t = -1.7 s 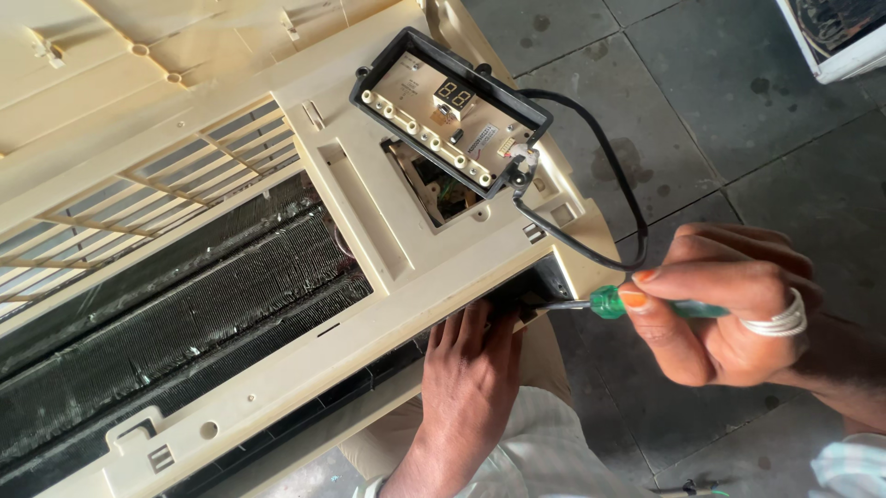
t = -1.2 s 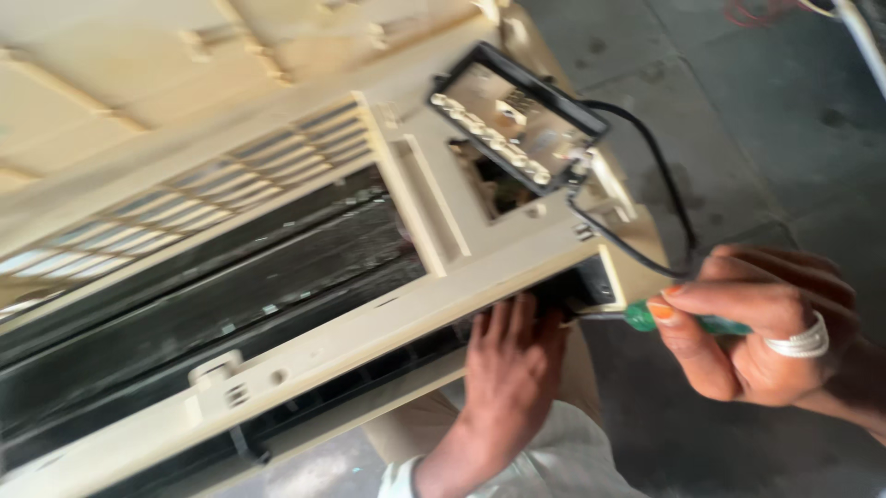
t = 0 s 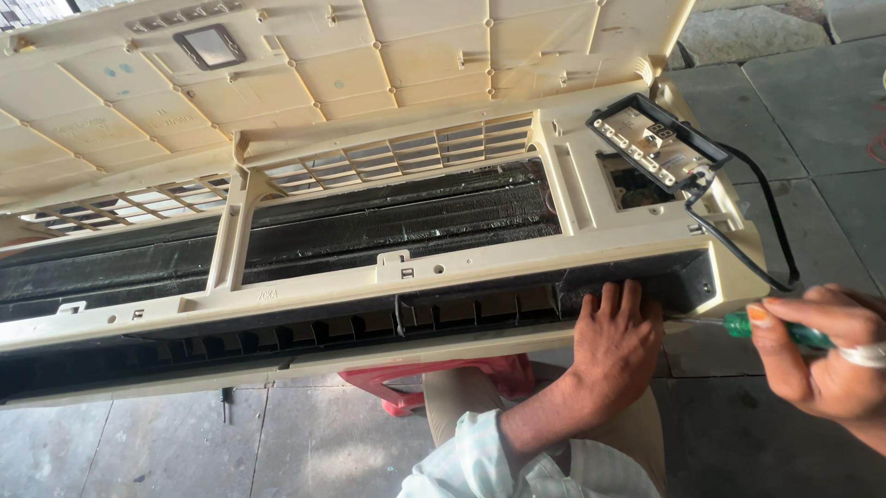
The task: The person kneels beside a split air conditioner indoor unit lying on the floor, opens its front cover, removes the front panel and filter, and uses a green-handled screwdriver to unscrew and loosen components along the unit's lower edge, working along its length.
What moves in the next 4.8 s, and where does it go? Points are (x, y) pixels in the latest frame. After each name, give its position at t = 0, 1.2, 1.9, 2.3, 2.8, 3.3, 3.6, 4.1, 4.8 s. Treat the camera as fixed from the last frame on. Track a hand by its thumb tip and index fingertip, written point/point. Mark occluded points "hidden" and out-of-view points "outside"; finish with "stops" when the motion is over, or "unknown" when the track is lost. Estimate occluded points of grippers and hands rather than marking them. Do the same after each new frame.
green-handled screwdriver: (742, 325) (744, 309) (742, 317) (739, 281) (739, 286) (744, 303) (744, 308) (751, 313) (745, 305)
left hand: (644, 341)/(640, 317) (652, 343)/(640, 313) (645, 336)/(638, 316) (642, 337)/(637, 311) (650, 333)/(640, 309) (654, 333)/(643, 310) (653, 333)/(651, 306) (666, 329)/(652, 317) (676, 327)/(655, 317)
right hand: (757, 313)/(785, 292) (751, 294)/(781, 280) (751, 297)/(788, 287) (758, 284)/(756, 253) (726, 308)/(749, 286) (740, 315)/(775, 308) (733, 319)/(764, 309) (753, 319)/(790, 305) (746, 310)/(780, 303)

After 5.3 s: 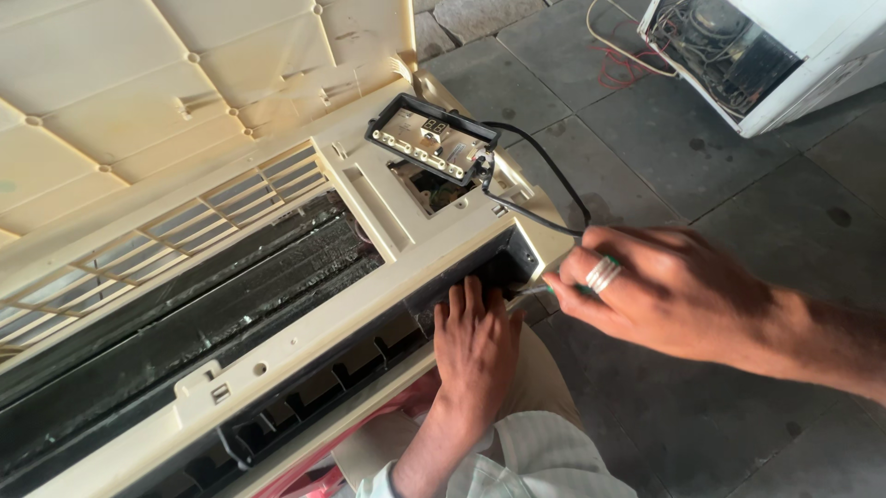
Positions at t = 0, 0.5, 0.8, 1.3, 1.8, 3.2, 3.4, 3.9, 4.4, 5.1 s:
green-handled screwdriver: (565, 282) (571, 274) (581, 279) (569, 279) (567, 285) (568, 282) (565, 277) (552, 261) (550, 268) (534, 268)
left hand: (519, 317)/(492, 297) (523, 330)/(495, 306) (520, 332)/(496, 310) (516, 332)/(501, 319) (519, 333)/(495, 316) (517, 330)/(498, 309) (517, 324)/(495, 300) (520, 320)/(496, 289) (519, 306)/(496, 283) (536, 286)/(503, 283)
right hand: (566, 298)/(582, 281) (580, 295)/(608, 281) (591, 284)/(618, 266) (577, 298)/(605, 278) (575, 302)/(590, 284) (590, 308)/(595, 260) (569, 279)/(599, 254) (569, 281)/(575, 257) (561, 294)/(546, 284) (588, 258)/(580, 276)

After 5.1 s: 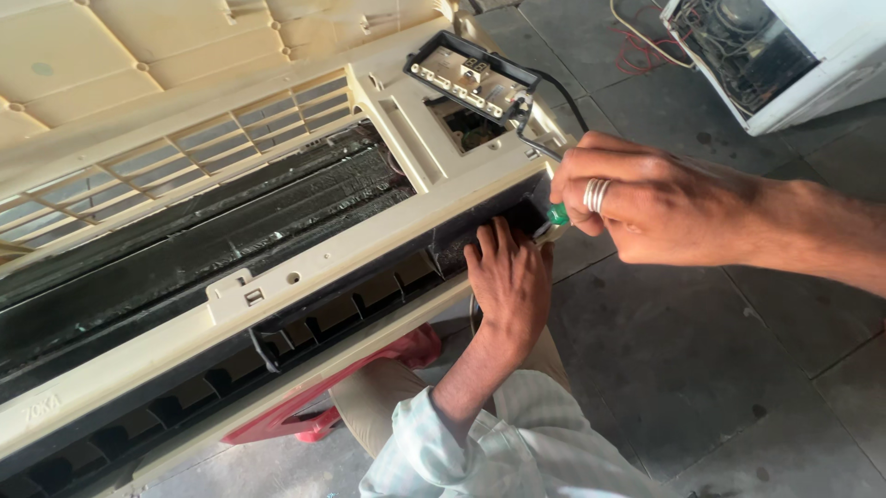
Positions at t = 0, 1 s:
green-handled screwdriver: (559, 214) (612, 220)
left hand: (547, 246)/(514, 241) (524, 262)/(507, 247)
right hand: (612, 209)/(604, 222) (643, 237)/(651, 228)

